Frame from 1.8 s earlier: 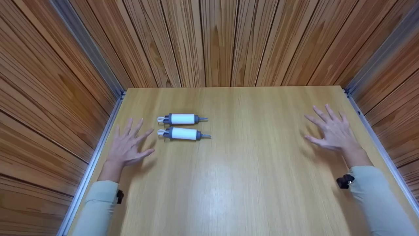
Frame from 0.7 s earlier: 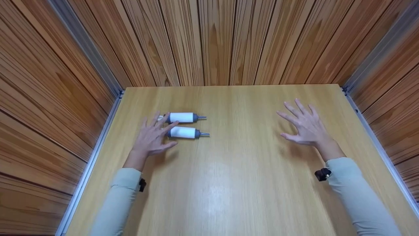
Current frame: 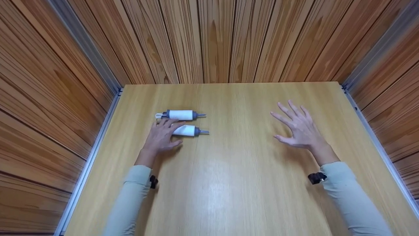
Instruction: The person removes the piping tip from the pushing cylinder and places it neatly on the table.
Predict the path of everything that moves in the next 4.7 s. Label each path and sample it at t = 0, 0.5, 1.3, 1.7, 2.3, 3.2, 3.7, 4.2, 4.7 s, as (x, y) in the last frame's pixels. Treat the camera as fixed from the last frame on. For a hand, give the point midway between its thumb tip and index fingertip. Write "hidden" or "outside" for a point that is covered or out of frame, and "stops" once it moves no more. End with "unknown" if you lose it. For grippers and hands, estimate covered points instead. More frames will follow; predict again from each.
white pushing cylinder with plunger: (182, 130) (181, 131) (181, 133) (181, 131) (185, 129) (192, 126) (196, 127) (203, 128) (213, 128)
gray screw collar: (197, 131) (197, 131) (197, 133) (197, 131) (201, 128) (211, 125) (216, 125) (224, 127) (234, 128)
long gray piping tip: (204, 132) (204, 132) (204, 134) (205, 131) (208, 128) (220, 125) (224, 125) (233, 127) (243, 129)
left hand: (187, 133) (187, 133) (184, 134) (186, 132) (189, 131) (199, 127) (202, 128) (210, 129) (219, 130)
right hand: (276, 126) (271, 127) (270, 127) (273, 125) (269, 126) (261, 126) (256, 128) (253, 130) (250, 130)

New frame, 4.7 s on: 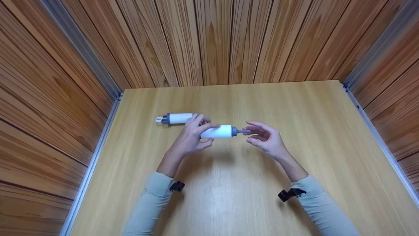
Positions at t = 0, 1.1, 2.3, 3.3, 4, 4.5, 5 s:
white pushing cylinder with plunger: (213, 132) (223, 134) (225, 139) stops
gray screw collar: (234, 131) (244, 134) (247, 138) stops
long gray piping tip: (244, 131) (254, 135) (258, 139) stops
left hand: (220, 133) (229, 136) (233, 142) stops

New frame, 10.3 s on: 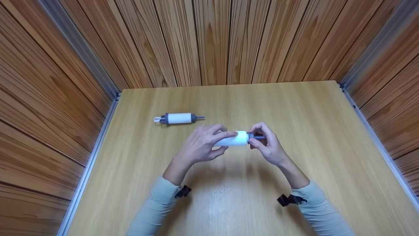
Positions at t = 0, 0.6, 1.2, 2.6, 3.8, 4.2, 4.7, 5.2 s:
white pushing cylinder with plunger: (227, 139) (227, 139) (227, 139) (227, 139) (229, 136) (231, 130) (232, 122) (226, 123)
gray screw collar: (251, 137) (252, 137) (253, 137) (254, 138) (258, 137) stops
left hand: (236, 142) (236, 141) (236, 141) (236, 142) (237, 139) (238, 132) (238, 124) (233, 124)
right hand: (253, 137) (254, 135) (255, 137) (255, 138) (261, 138) (264, 138) stops

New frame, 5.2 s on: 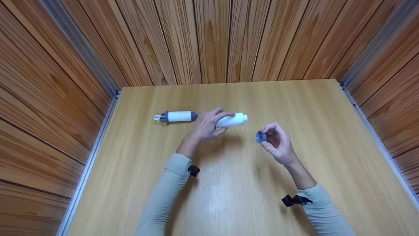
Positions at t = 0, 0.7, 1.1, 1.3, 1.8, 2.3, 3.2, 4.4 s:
white pushing cylinder with plunger: (227, 121) (214, 129) (207, 132) (203, 134) (199, 136) (199, 137) (195, 139) (195, 139)
gray screw collar: (261, 137) (259, 137) (259, 138) (258, 138) (257, 138) (257, 134) (252, 134) (245, 132)
left hand: (234, 122) (221, 130) (213, 134) (210, 135) (206, 138) (207, 138) (209, 138) (227, 130)
right hand: (266, 138) (264, 138) (264, 139) (263, 139) (262, 139) (261, 135) (255, 134) (249, 133)

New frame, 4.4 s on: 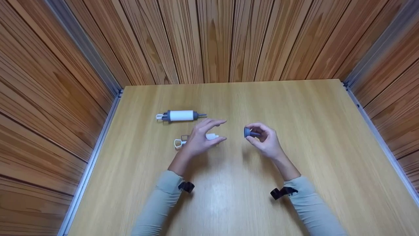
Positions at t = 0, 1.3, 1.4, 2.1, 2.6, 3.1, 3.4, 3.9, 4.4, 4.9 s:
gray screw collar: (247, 132) (239, 133) (239, 133) (237, 132) (234, 131) (235, 131) stops
long gray piping tip: (255, 134) (247, 135) (247, 135) (246, 134) (242, 132) (242, 134) (242, 134) (242, 134) (241, 132) (234, 132)
left hand: (229, 130) (240, 134) stops

